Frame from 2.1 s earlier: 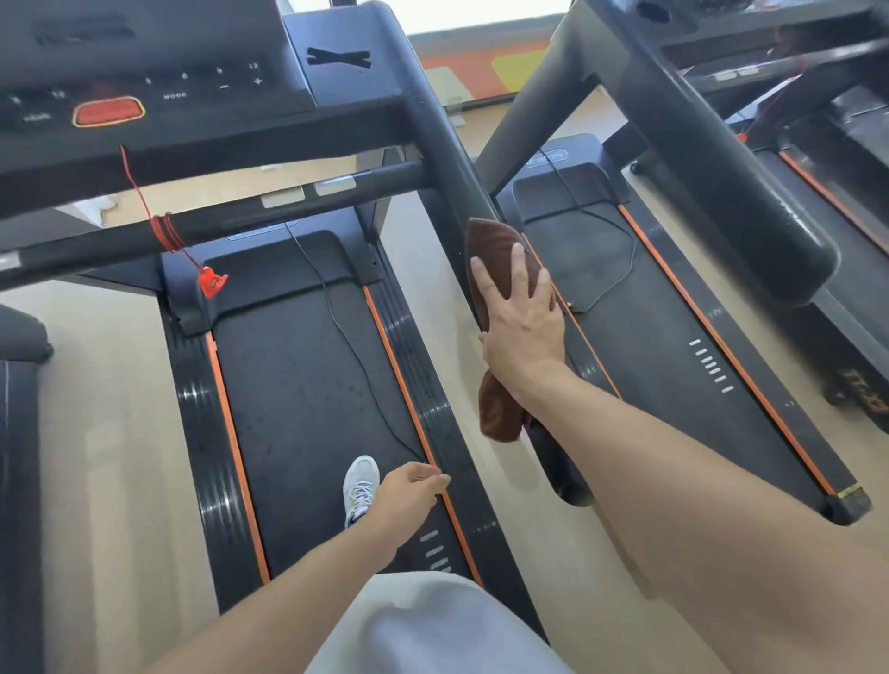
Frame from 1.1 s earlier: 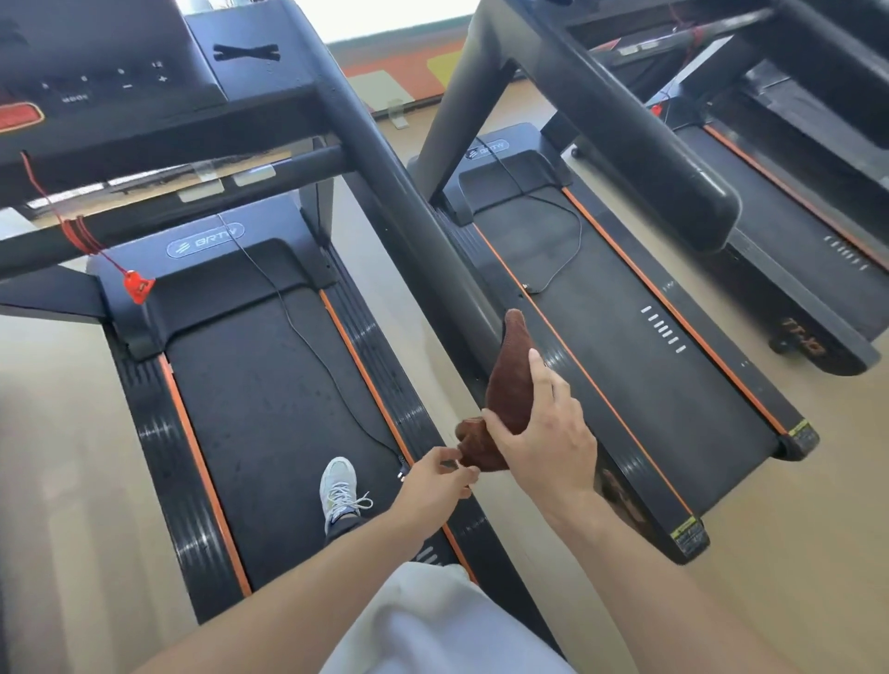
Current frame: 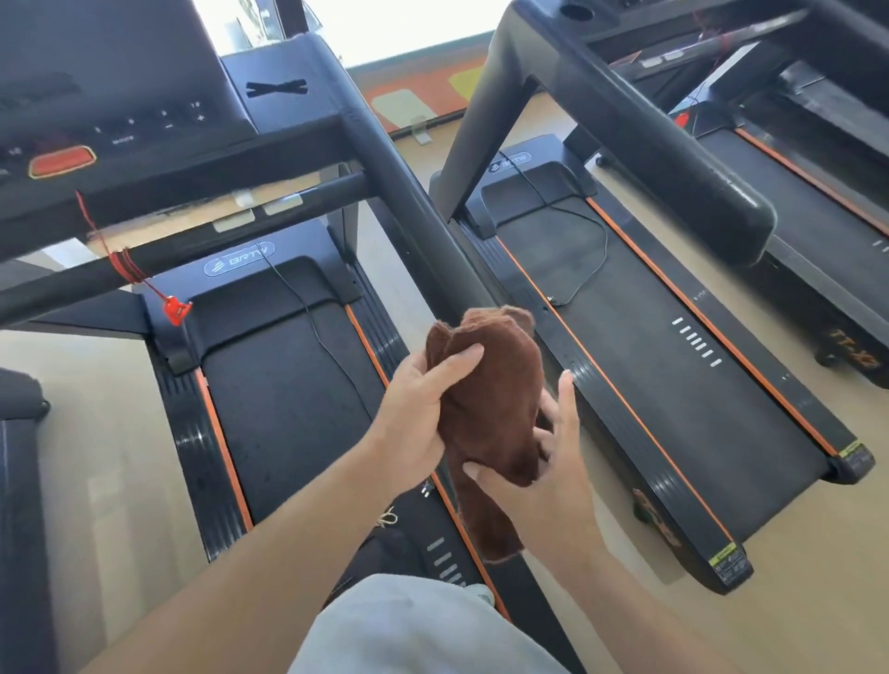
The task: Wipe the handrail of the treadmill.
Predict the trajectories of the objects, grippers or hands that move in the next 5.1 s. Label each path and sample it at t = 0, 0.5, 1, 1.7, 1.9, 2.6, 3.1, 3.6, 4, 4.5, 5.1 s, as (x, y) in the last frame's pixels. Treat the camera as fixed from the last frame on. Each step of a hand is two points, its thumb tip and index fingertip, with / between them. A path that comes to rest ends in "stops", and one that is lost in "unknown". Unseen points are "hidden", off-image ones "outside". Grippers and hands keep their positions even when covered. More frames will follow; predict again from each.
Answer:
brown cleaning cloth: (490, 410) (420, 246) (354, 139) (286, 60) (284, 62) (283, 55) (282, 66) (275, 62) (329, 83) (294, 45) (305, 68)
left hand: (487, 360)/(494, 343) (351, 173)/(356, 170) (276, 94)/(275, 65) (247, 70)/(223, 21) (234, 80)/(215, 26) (212, 9)/(196, 17) (219, 10)/(199, 19) (221, 9)/(196, 15) (215, 15)/(208, 24) (210, 6)/(197, 18) (220, 18)/(221, 29)
right hand: (468, 472)/(544, 374) (467, 252)/(471, 252) (350, 154)/(391, 122) (282, 62)/(286, 36) (293, 54)/(272, 30) (269, 113)/(246, 90) (241, 63)/(241, 40) (262, 84)/(243, 68) (316, 54)/(332, 38) (245, 87)/(247, 73) (286, 26)/(306, 19)

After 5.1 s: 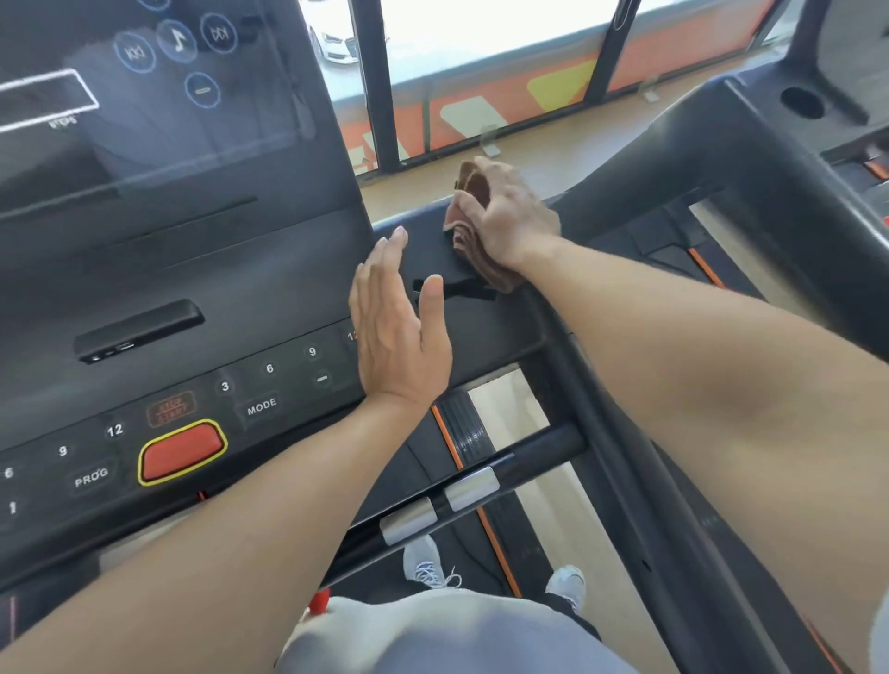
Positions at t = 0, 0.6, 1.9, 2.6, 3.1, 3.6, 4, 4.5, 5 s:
brown cleaning cloth: (475, 233) (541, 313) (486, 385) (599, 415) (656, 522) outside outside outside outside
left hand: (427, 269)/(399, 236) (477, 292)/(467, 273) (468, 300)/(479, 282) (478, 305)/(478, 300) (624, 513)/(628, 495) outside outside outside outside
right hand: (463, 188)/(481, 163) (512, 295)/(563, 248) (533, 374)/(523, 370) (638, 378)/(625, 340) (639, 596)/(654, 519) outside outside outside outside

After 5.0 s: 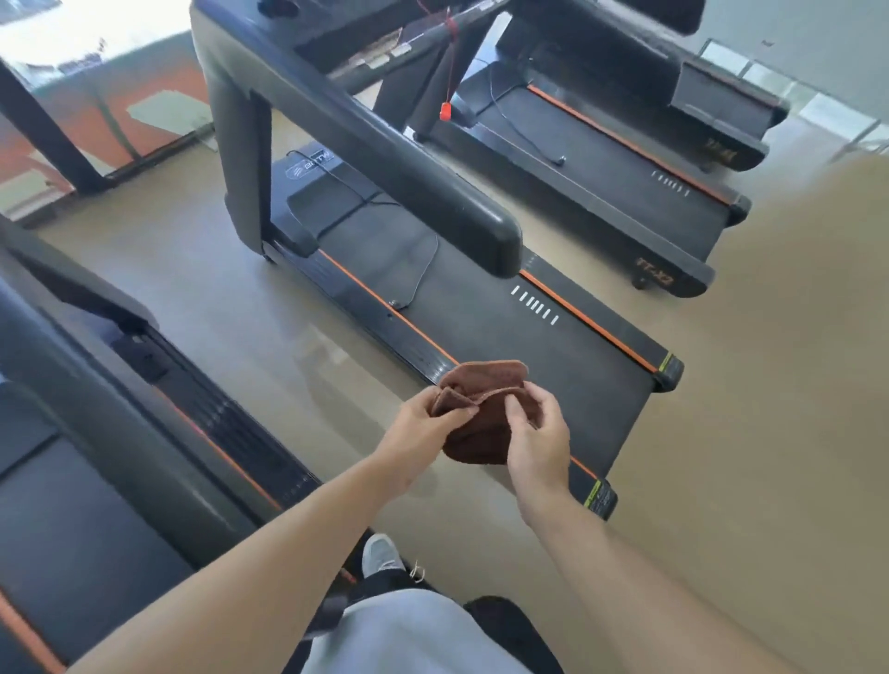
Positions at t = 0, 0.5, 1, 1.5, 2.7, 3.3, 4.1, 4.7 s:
brown cleaning cloth: (482, 411) (563, 183) (476, 203) (378, 138) (416, 156) (485, 221) (311, 81) (236, 1)
left hand: (472, 414)/(466, 410) (537, 184)/(527, 195) (470, 180)/(427, 205) (370, 133)/(349, 146) (414, 149)/(389, 170) (489, 226)/(466, 240) (336, 117)/(329, 136) (251, 15)/(229, 33)
right hand: (511, 397)/(517, 383) (575, 179)/(584, 158) (470, 184)/(451, 193) (375, 126)/(367, 132) (422, 147)/(405, 161) (495, 219)/(481, 223) (336, 95)/(302, 87) (258, 4)/outside

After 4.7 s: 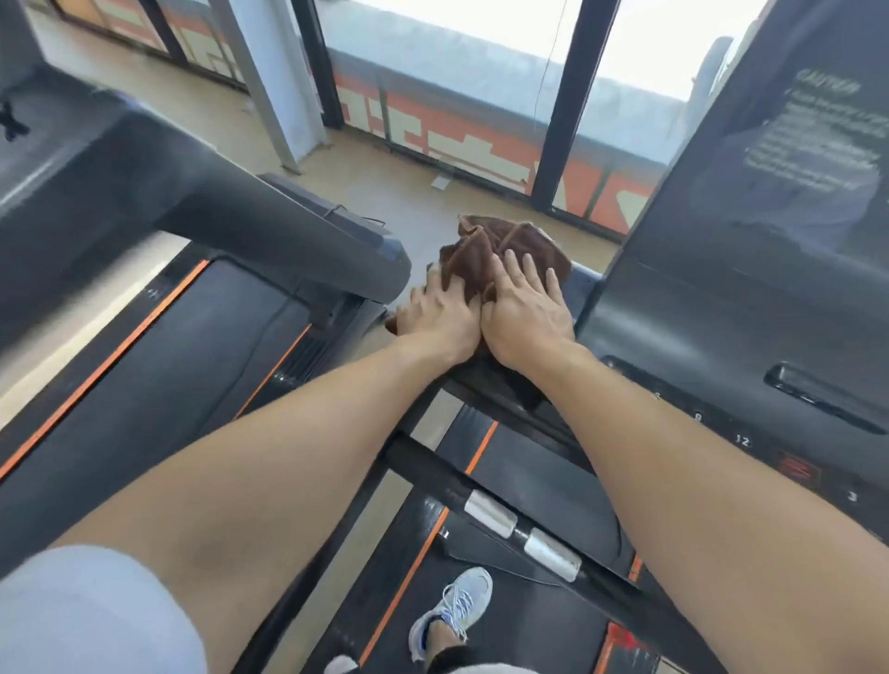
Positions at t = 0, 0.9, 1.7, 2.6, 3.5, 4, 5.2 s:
brown cleaning cloth: (489, 267) (485, 287) (404, 458) (462, 514) (453, 526) (452, 523) (464, 536)
left hand: (477, 292)/(455, 276) (471, 325)/(458, 295) (423, 527)/(405, 454) (445, 483)/(434, 485) (439, 517)/(456, 501) (444, 477)/(442, 476) (454, 495)/(477, 492)
right hand: (492, 294)/(498, 249) (486, 332)/(491, 280) (445, 503)/(436, 500) (494, 508)/(457, 490) (453, 504)/(470, 474) (461, 468)/(465, 473) (461, 481)/(475, 463)

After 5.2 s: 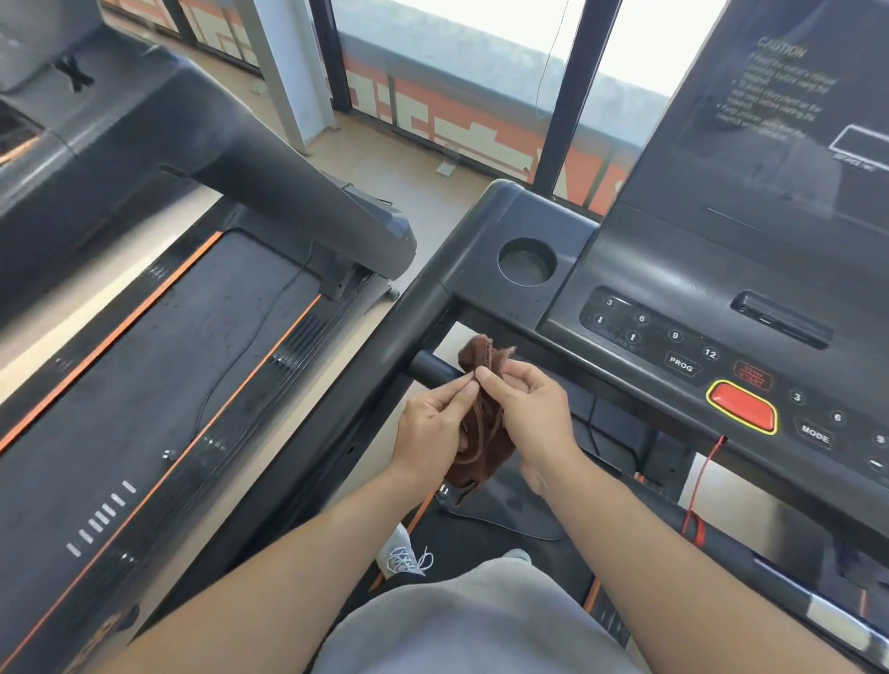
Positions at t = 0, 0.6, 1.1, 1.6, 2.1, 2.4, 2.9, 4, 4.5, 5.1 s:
brown cleaning cloth: (481, 414) (505, 407) (494, 416) (523, 437) (452, 409) (439, 387) (494, 425) (475, 405) (538, 347) (491, 280)
left hand: (473, 383)/(493, 372) (406, 320)/(423, 318) (465, 342)/(467, 321) (490, 391)/(483, 378) (392, 318)/(376, 299) (374, 308)/(351, 303) (391, 323)/(370, 307) (411, 324)/(402, 283) (422, 327)/(409, 287) (417, 325)/(406, 295)
right hand: (479, 370)/(490, 363) (607, 392)/(606, 373) (547, 418)/(550, 376) (550, 471)/(560, 432) (433, 399)/(450, 361) (410, 386)/(442, 327) (506, 452)/(526, 446) (471, 422)/(487, 401) (561, 288)/(548, 301) (443, 315)/(458, 261)

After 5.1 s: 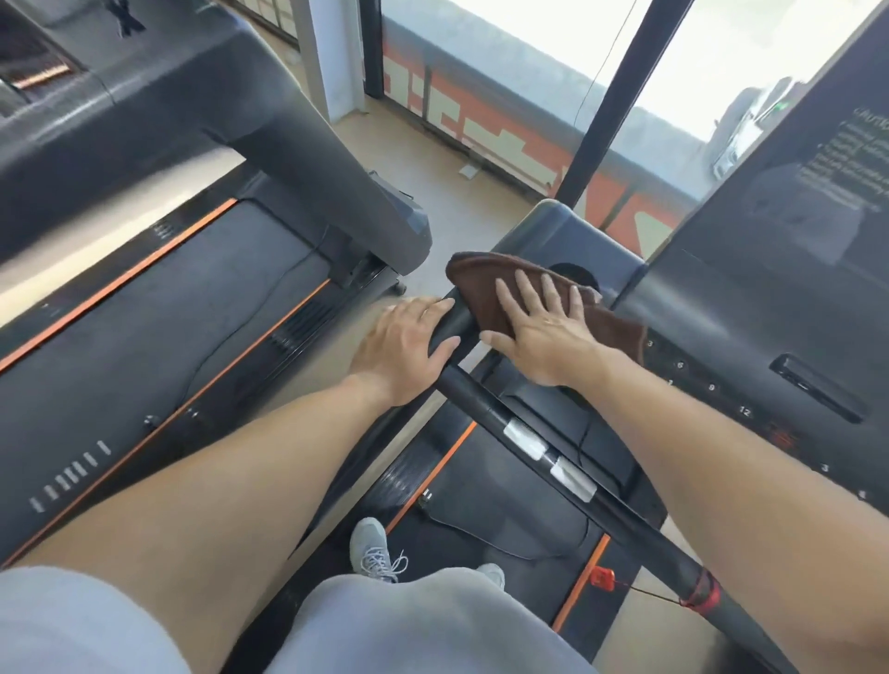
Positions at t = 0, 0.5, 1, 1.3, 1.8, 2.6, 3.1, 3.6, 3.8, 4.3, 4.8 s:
brown cleaning cloth: (535, 303) (541, 316) (532, 322) (547, 320) (569, 256) (579, 263) (573, 270) (578, 271) (596, 274) (533, 293) (538, 257)
left hand: (453, 338)/(443, 304) (452, 338)/(444, 307) (442, 338)/(437, 305) (444, 338)/(438, 306) (481, 278)/(458, 266) (505, 254)/(475, 262) (504, 252)/(474, 267) (484, 248)/(479, 264) (483, 249)/(478, 262) (455, 231)/(442, 219) (447, 266)/(448, 233)
right hand: (481, 331)/(502, 277) (519, 353)/(496, 298) (518, 383)/(504, 367) (533, 375)/(502, 359) (591, 253)/(588, 234) (579, 302)/(568, 311) (581, 296)/(565, 304) (582, 301)/(570, 313) (625, 247)/(566, 255) (511, 271)/(527, 239) (548, 188)/(557, 190)

